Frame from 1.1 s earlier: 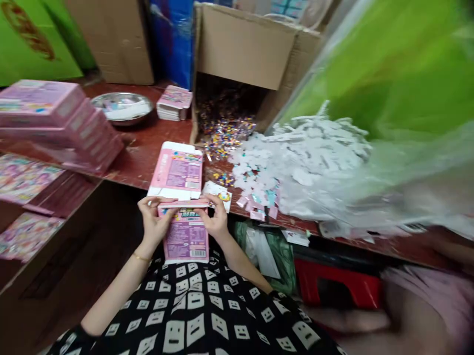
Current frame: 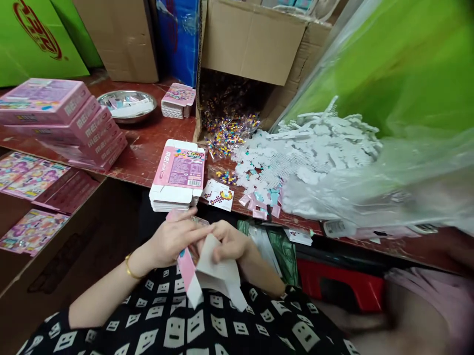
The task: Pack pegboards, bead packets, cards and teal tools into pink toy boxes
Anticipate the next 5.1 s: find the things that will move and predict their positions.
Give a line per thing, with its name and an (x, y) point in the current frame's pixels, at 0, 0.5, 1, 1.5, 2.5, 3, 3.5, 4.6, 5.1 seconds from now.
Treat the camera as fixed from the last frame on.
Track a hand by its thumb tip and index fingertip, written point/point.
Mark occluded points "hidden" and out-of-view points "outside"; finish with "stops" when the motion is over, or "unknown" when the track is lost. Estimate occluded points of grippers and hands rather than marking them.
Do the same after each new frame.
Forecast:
pink toy box: (207, 266) (159, 202) (190, 227) (206, 226) (172, 182) (177, 169) (177, 176) stops
white pegboard: hidden hidden hidden hidden hidden hidden (257, 146) (190, 138) (194, 144)
clear packet of colored beads: hidden hidden hidden hidden hidden hidden (217, 140) (204, 140) (204, 145)
left hand: (195, 246)/(203, 232) (159, 201)/(149, 199) (186, 235)/(175, 215) (201, 236)/(190, 213) (175, 168)/(164, 161) (184, 135)/(179, 130) (221, 142)/(208, 144) (195, 138)/(194, 135) (199, 142)/(191, 137)
right hand: (218, 269)/(210, 263) (249, 189)/(252, 187) (238, 213)/(238, 202) (252, 200)/(249, 196) (258, 165)/(254, 167) (248, 166)/(240, 164) (258, 146)/(258, 144) (251, 155)/(249, 157) (242, 151)/(248, 150)

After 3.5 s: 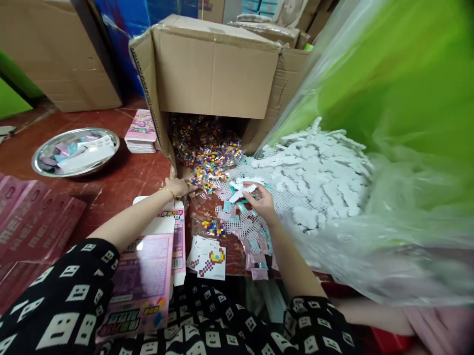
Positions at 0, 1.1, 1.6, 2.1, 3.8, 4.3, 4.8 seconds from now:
white pegboard: (243, 191) (153, 224) (162, 224) (161, 223) (160, 234) (137, 220) (148, 225)
clear packet of colored beads: (196, 183) (173, 219) (176, 222) (176, 219) (170, 238) (155, 228) (164, 233)
teal T-shaped tool: hidden hidden hidden hidden (129, 245) (134, 224) (144, 223)
left hand: (201, 186)/(186, 187) (158, 230)/(161, 209) (165, 230)/(159, 206) (164, 230)/(155, 206) (166, 240)/(162, 213) (147, 233)/(140, 209) (157, 230)/(155, 209)
right hand: (244, 193)/(244, 187) (237, 192)/(235, 192) (227, 185)/(233, 182) (225, 188)/(231, 185) (165, 215)/(168, 211) (246, 203)/(250, 200) (214, 263)/(225, 246)

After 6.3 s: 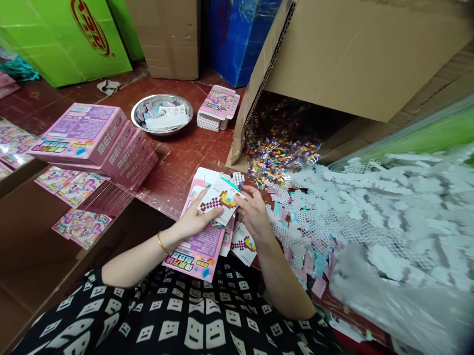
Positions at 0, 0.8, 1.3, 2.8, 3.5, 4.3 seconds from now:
pink toy box: (197, 248) (200, 227) (199, 233) (199, 233) (199, 233) (205, 244)
white pegboard: (237, 179) (243, 162) (238, 186) hidden (240, 155) (221, 169)
teal T-shaped tool: (231, 183) (212, 153) (212, 153) (231, 178) (212, 169) (196, 188)
white pattern card: (219, 201) (226, 169) (254, 174) (235, 173) (219, 167) (205, 188)
left hand: (225, 207)/(220, 190) (202, 207)/(198, 188) (203, 156)/(209, 154) (224, 185)/(220, 200) (208, 186)/(200, 186) (196, 229)/(181, 196)
right hand: (234, 196)/(241, 188) (227, 167)/(231, 161) (255, 173)/(263, 165) (242, 170)/(239, 161) (222, 161)/(230, 151) (210, 177)/(209, 171)

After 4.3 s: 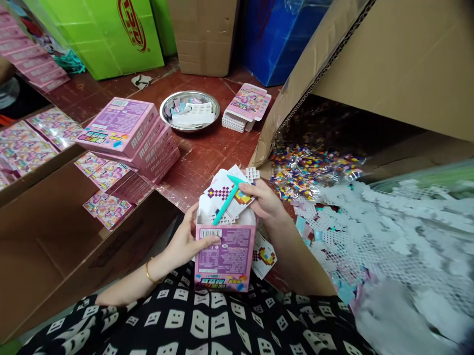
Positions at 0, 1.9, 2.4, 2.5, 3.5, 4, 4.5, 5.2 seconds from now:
pink toy box: (224, 251) (244, 200) (244, 193) (246, 192) (240, 201) (239, 204) (240, 199) (115, 97)
teal T-shaped tool: (229, 197) (211, 213) (217, 191) (222, 191) hidden hidden hidden hidden
left hand: (216, 234)/(203, 198) (213, 228)/(222, 194) (218, 197)/(213, 173) (226, 198)/(220, 174) (228, 191)/(238, 184) (236, 211)/(234, 201) (247, 211)/(237, 203) (77, 105)/(75, 106)
right hand: (238, 184)/(236, 175) (244, 221)/(231, 216) (254, 207)/(276, 184) (256, 205)/(273, 183) (250, 210)/(240, 193) (255, 211)/(241, 194) (251, 212)/(243, 199) (248, 196)/(247, 191)

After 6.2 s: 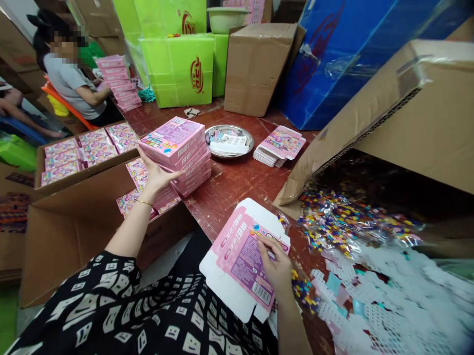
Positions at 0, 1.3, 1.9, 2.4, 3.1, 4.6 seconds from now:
pink toy box: (250, 256) (232, 241) (232, 241) (232, 241) (249, 257) (279, 238)
left hand: (186, 171)/(149, 140) (180, 173)/(155, 148) (180, 174)/(156, 148) (180, 174)/(149, 148) (239, 260)/(236, 226) (276, 229)/(275, 222)

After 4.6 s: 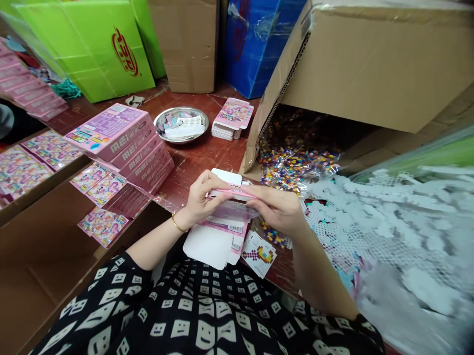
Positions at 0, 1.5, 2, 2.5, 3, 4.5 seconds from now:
pink toy box: (231, 202) (212, 221) (215, 221) (214, 227) stops
white pattern card: (258, 253) (256, 250) (265, 244) (335, 243) hidden (292, 203)
clear packet of colored beads: (274, 235) (274, 235) (274, 235) (274, 235) (276, 224) (261, 202)
left hand: (229, 195)/(228, 190) (217, 208)/(205, 189) (217, 204)/(206, 178) (270, 216)/(275, 203) (284, 226)/(277, 219) (286, 220)/(277, 196)
right hand: (248, 203)/(238, 191) (255, 254)/(264, 243) (286, 242)/(279, 244) (333, 233)/(315, 217) (328, 230)/(315, 223) (298, 199)/(298, 203)

